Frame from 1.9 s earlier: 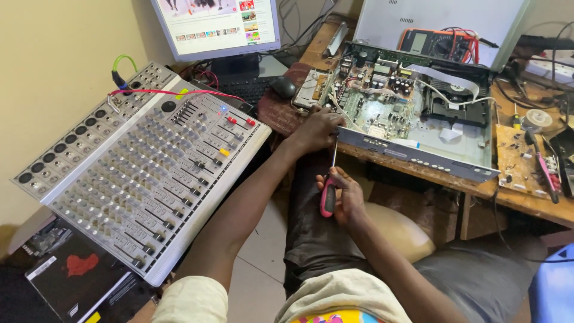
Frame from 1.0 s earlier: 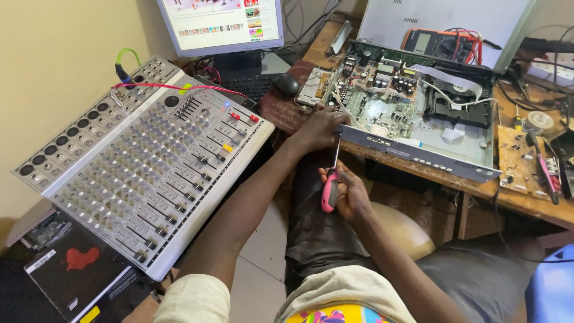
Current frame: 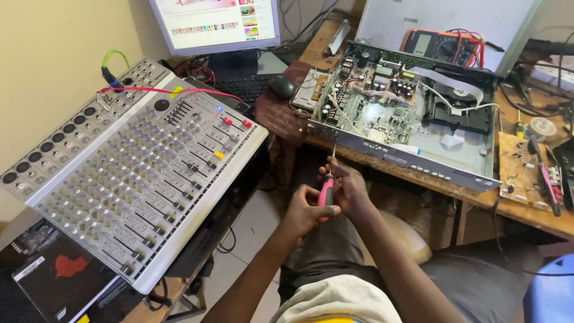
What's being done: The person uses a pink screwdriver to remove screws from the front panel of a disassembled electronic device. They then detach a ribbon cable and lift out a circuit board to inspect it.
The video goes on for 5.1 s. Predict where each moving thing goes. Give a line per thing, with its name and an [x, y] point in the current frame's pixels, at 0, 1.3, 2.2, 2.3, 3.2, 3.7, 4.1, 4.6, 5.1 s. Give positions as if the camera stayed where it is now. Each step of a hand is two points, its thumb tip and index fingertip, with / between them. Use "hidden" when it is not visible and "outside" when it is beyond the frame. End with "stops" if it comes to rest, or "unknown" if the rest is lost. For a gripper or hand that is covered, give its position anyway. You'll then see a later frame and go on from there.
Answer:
pink-handled screwdriver: [329, 180] [319, 176] [322, 182] [326, 182] [322, 179] [323, 182] [320, 179] stops
left hand: [339, 207]/[323, 197] [325, 193]/[314, 180] [322, 179]/[327, 184] [330, 182]/[337, 186] [325, 178]/[329, 183] [331, 187]/[326, 184] [323, 180]/[322, 185] [315, 189]/[313, 186] [315, 177]/[327, 186]
right hand: [331, 161]/[329, 159] [340, 138]/[334, 129] [341, 141]/[334, 132] stops

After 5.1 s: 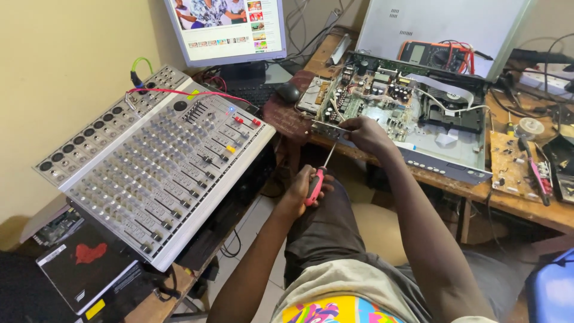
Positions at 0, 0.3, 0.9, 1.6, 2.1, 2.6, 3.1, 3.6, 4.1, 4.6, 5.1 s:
pink-handled screwdriver: [321, 172] [325, 172] [323, 170] [321, 173] [326, 171] [324, 172] [331, 174] [313, 161] stops
left hand: [319, 168]/[331, 178] [324, 173]/[331, 178] [320, 168]/[332, 173] [329, 180]/[317, 170] [332, 176]/[328, 177] [331, 174]/[324, 176] [341, 176]/[334, 170] [317, 168]/[317, 164] [321, 163]/[321, 158] stops

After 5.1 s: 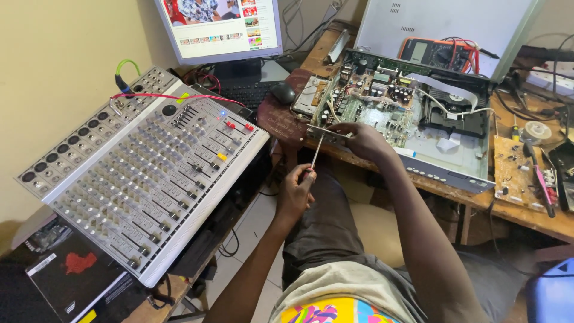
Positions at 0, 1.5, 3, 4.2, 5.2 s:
pink-handled screwdriver: [311, 170] [312, 169] [407, 103] [415, 129] [415, 129]
left hand: [312, 174]/[315, 169] [313, 169]/[315, 168] [325, 114]/[327, 110] [338, 103]/[335, 93] [339, 108]/[332, 86]
right hand: [340, 145]/[329, 131] [342, 142]/[331, 129] [397, 89]/[396, 97] [342, 112]/[336, 110] [341, 106]/[339, 107]

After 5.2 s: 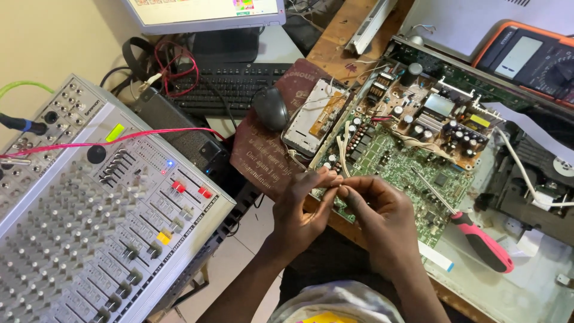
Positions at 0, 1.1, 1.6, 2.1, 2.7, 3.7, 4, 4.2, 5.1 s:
pink-handled screwdriver: [463, 221] [463, 221] [463, 221] [459, 202] [460, 218] [460, 217] [461, 217] [481, 225] [504, 259]
cream multi-wire cable with connector: [343, 161] [343, 161] [343, 161] [343, 161] [343, 161] [343, 161] [343, 161] [359, 203] [388, 190]
left hand: [336, 192]/[324, 173] [302, 179]/[308, 157] [305, 184]/[301, 152] [320, 193]/[320, 198] [327, 197]/[326, 199] [326, 186]/[335, 185] [353, 201]/[363, 190] [367, 224]/[381, 217] [401, 211]/[406, 211]
right hand: [340, 192]/[337, 188] [337, 195]/[327, 187] [327, 191]/[334, 189] [435, 193]/[431, 182] [476, 220]/[478, 206] [448, 229]/[456, 207] [451, 236]/[459, 210] [472, 241]/[477, 216] [499, 269]/[500, 247]

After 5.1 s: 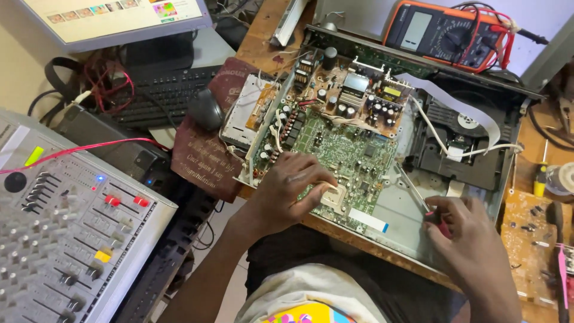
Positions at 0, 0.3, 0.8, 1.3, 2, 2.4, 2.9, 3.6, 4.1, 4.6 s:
pink-handled screwdriver: [432, 216] [435, 217] [432, 214] [444, 252] stops
small narrow brown circuit board: [261, 106] [261, 106] [261, 106] [261, 106] [248, 99] [356, 166] [375, 178] [352, 178] [347, 190] [371, 196]
cream multi-wire cable with connector: [300, 169] [294, 159] [320, 153] [301, 159] stops
left hand: [324, 187]/[329, 187] [335, 193]/[344, 186] [338, 164]/[344, 156] [312, 137]/[321, 119] [239, 107]/[245, 98] [343, 174]/[355, 163] [344, 176]/[352, 169] [337, 189]/[347, 168] [309, 203]/[307, 181] [275, 149]/[251, 126]
right hand: [427, 225]/[427, 206] [416, 212]/[422, 191] [412, 211]/[418, 191] [413, 212]/[415, 190] [404, 210]/[417, 189] [406, 195]/[416, 154] [400, 186]/[396, 165] [368, 198]/[374, 176] [350, 212]/[357, 208] [364, 211]/[362, 185]

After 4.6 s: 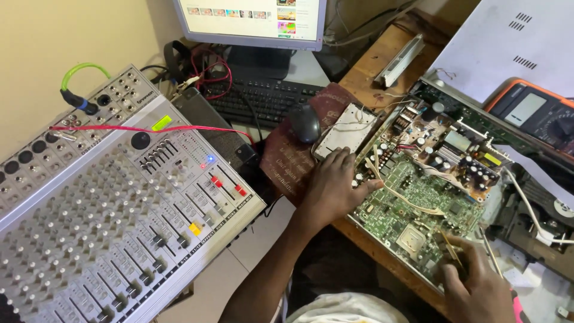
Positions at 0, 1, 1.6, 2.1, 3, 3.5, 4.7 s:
pink-handled screwdriver: [505, 284] [505, 284] [505, 284] [505, 284] [505, 284] [505, 284] [441, 298]
small narrow brown circuit board: [452, 251] [466, 238] [412, 258] [411, 259] [419, 263] hidden hidden
thin wire with small white plug: [315, 154] [323, 178] [312, 169] stops
left hand: [384, 181]/[352, 151] [331, 123]/[337, 125] [412, 236]/[420, 233] [413, 236]/[419, 238] [413, 274]/[419, 277] [406, 277]/[429, 275] [425, 242]/[432, 237]
right hand: [448, 264]/[447, 238] [464, 256]/[460, 235] [432, 276]/[415, 254] [424, 283]/[414, 263] [422, 281]/[417, 266] [468, 269]/[471, 255] outside/[449, 313]

